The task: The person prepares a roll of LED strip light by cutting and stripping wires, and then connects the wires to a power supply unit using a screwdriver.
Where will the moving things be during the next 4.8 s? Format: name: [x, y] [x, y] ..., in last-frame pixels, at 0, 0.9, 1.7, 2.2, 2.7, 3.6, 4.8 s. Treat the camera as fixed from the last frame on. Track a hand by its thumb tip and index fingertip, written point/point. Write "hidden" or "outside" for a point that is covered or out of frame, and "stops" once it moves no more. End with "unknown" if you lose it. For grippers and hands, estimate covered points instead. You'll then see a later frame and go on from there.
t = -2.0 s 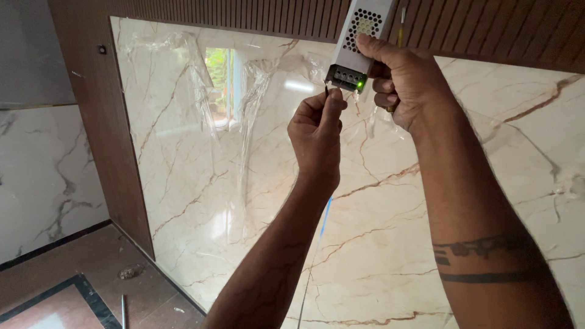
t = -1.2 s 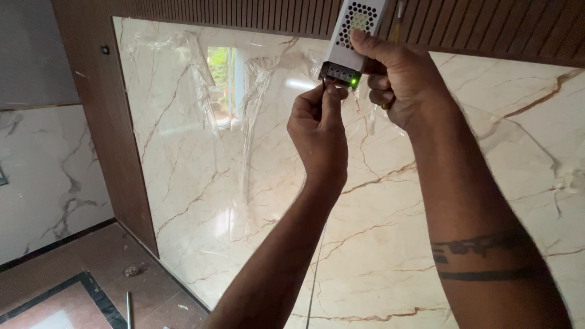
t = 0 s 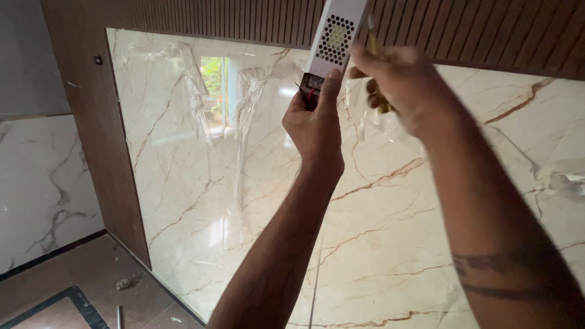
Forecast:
white perforated power supply unit: [333, 48] [345, 42] [345, 45] [343, 48] [345, 46] [351, 41] [339, 46]
yellow tester screwdriver: [376, 57] [367, 33] [371, 38] [374, 41] [374, 39] [379, 38] [378, 69]
LED strips with red and black wires: [320, 247] [325, 233] [319, 106] [314, 275] [317, 266] [338, 223] [322, 231]
left hand: [334, 77]/[332, 84] [317, 97]/[331, 95] [327, 95]/[334, 108] [326, 93]/[334, 108] [327, 90]/[332, 101] [322, 83]/[331, 92] [307, 68]/[322, 97]
right hand: [354, 51]/[357, 77] [346, 45]/[355, 61] [348, 45]/[356, 58] [347, 44]/[357, 59] [349, 46]/[358, 61] [355, 43]/[365, 59] [349, 81]/[362, 58]

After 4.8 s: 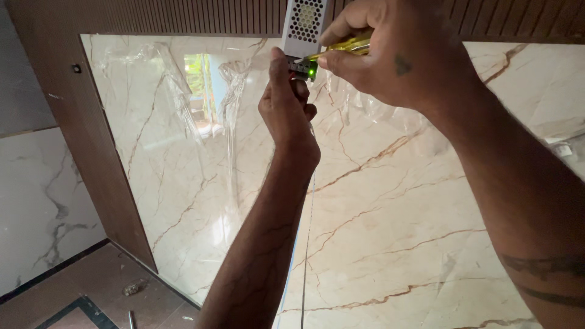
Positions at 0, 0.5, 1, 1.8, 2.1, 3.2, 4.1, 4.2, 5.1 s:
white perforated power supply unit: [305, 27] [305, 21] [295, 18] [299, 22] [298, 22] [296, 23] [296, 24] [293, 23] [290, 25]
yellow tester screwdriver: [346, 48] [341, 48] [342, 44] [342, 52] [337, 47] [337, 56] [312, 63] [342, 54] [308, 65]
LED strips with red and black wires: [309, 219] [314, 212] [319, 213] [312, 209] [314, 209] [308, 208] stops
left hand: [275, 54]/[294, 84] [267, 68]/[298, 79] [274, 72]/[295, 68] [272, 68]/[298, 66] [271, 70]/[297, 70] [266, 69]/[290, 68] [263, 67]/[286, 70] [261, 65]/[286, 67] [260, 66]/[286, 65]
right hand: [318, 63]/[328, 38] [317, 65]/[323, 42] [320, 60]/[332, 40] [318, 58]/[336, 49] [313, 61]/[331, 43] [312, 76]/[331, 44] [306, 71]/[333, 60] [312, 63]/[348, 72] [315, 84]/[328, 65]

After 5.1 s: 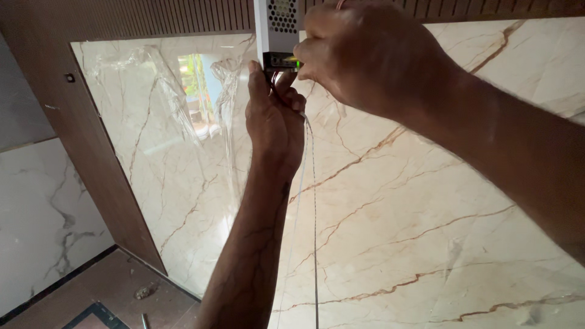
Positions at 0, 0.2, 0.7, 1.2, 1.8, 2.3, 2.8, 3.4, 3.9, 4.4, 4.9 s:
white perforated power supply unit: [278, 23] [284, 23] [281, 17] [285, 21] [289, 17] [303, 17] [303, 22] [314, 26] [305, 29] [300, 17] [295, 17]
yellow tester screwdriver: [298, 63] [297, 62] [308, 59] [327, 63] [336, 77] [327, 94] [342, 99] [369, 102] [357, 90] [354, 91] [344, 81]
LED strips with red and black wires: [309, 210] [309, 211] [303, 206] [303, 209] [306, 209] [303, 207] [298, 205] [295, 208] [299, 210] [294, 201] [296, 202]
left hand: [251, 67]/[278, 64] [253, 64]/[278, 66] [248, 59]/[276, 61] [252, 56]/[279, 62] [255, 56]/[296, 44] [269, 57]/[314, 56] [274, 40]/[299, 57] [297, 33]/[314, 46] [291, 33]/[307, 44] [285, 31]/[302, 39] [280, 34]/[297, 41]
right hand: [307, 82]/[319, 61] [304, 75]/[330, 64] [310, 78]/[328, 63] [307, 70]/[338, 77] [303, 89]/[311, 75] [290, 85]/[303, 74] [309, 80]/[308, 74] [334, 82]/[329, 80] [313, 69]/[320, 65] [318, 69]/[315, 71] [313, 71]/[304, 73]

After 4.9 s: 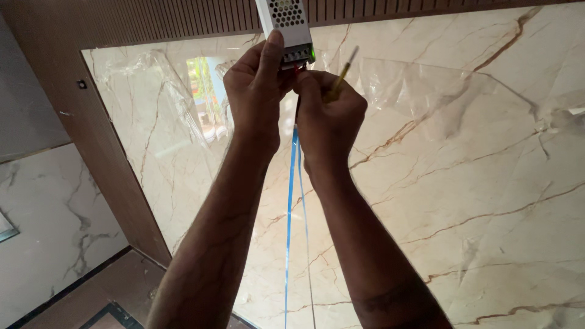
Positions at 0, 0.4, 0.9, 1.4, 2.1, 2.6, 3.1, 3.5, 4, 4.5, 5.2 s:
LED strips with red and black wires: [293, 206] [293, 214] [291, 215] [295, 216] [288, 217] [293, 215] [294, 212] [297, 214] [304, 214] [305, 213] [299, 215]
left hand: [272, 40]/[291, 46] [266, 37]/[283, 43] [274, 39]/[287, 48] [276, 39]/[289, 48] [272, 35]/[289, 44] [268, 37]/[286, 46] [270, 41]/[287, 47] [274, 42]/[289, 49] [282, 44]/[294, 54] [275, 47]/[298, 54] [293, 93]/[296, 85]
right hand: [306, 75]/[298, 77] [300, 69]/[302, 69] [287, 70]/[294, 64] [302, 75]/[306, 71] [302, 70]/[297, 68] [296, 72]/[296, 65] [295, 71]/[300, 66] [299, 70]/[315, 83] [305, 72]/[325, 85] [305, 73]/[327, 86] [294, 81]/[316, 89]

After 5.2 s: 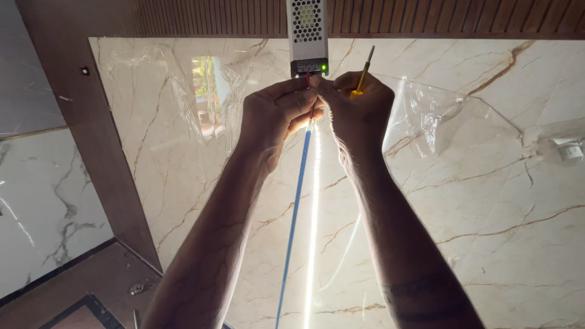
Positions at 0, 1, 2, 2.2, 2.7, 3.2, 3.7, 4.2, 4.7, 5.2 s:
white perforated power supply unit: [308, 27] [296, 23] [300, 23] [302, 21] [295, 23] [291, 23] [292, 23] [291, 24] [286, 26] [294, 27]
yellow tester screwdriver: [359, 87] [347, 51] [344, 53] [345, 53] [347, 65] [327, 55] [317, 55] [320, 49] [316, 53] [316, 59]
LED strips with red and black wires: [305, 210] [294, 204] [293, 200] [287, 199] [284, 201] [281, 202] [278, 203] [277, 203] [277, 207] [280, 202]
left hand: [311, 94]/[314, 87] [298, 82]/[303, 73] [284, 69]/[295, 70] [282, 67]/[293, 69] [279, 60]/[288, 66] [278, 58]/[284, 60] [280, 58]/[283, 58] [280, 56]/[280, 55] [279, 56]/[279, 53] [268, 50]/[285, 80]
right hand: [314, 83]/[334, 92] [305, 42]/[315, 61] [299, 52]/[310, 70] [301, 53]/[305, 70] [340, 79]/[342, 70] [313, 74]/[317, 50] [308, 63]/[306, 50] [304, 66]/[323, 47] [308, 67]/[315, 38] [301, 74]/[318, 56]

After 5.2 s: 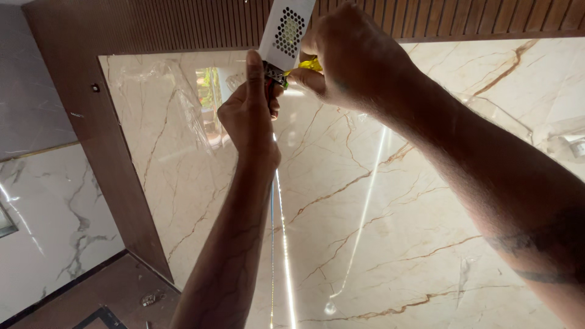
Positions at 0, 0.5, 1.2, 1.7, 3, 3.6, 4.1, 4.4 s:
yellow tester screwdriver: [310, 66] [313, 67] [317, 71] [325, 71] [310, 77] [308, 80] [301, 82] [329, 73]
left hand: [260, 59]/[280, 88] [266, 54]/[278, 89] [273, 52]/[269, 81] [274, 51]/[266, 77] [280, 57]/[274, 78] stops
right hand: [295, 81]/[312, 63] [294, 84]/[301, 57] [284, 73]/[313, 19] [300, 81]/[331, 74] [318, 87]/[326, 76] [308, 93]/[327, 85] [325, 92]/[325, 82] [316, 87]/[324, 87]

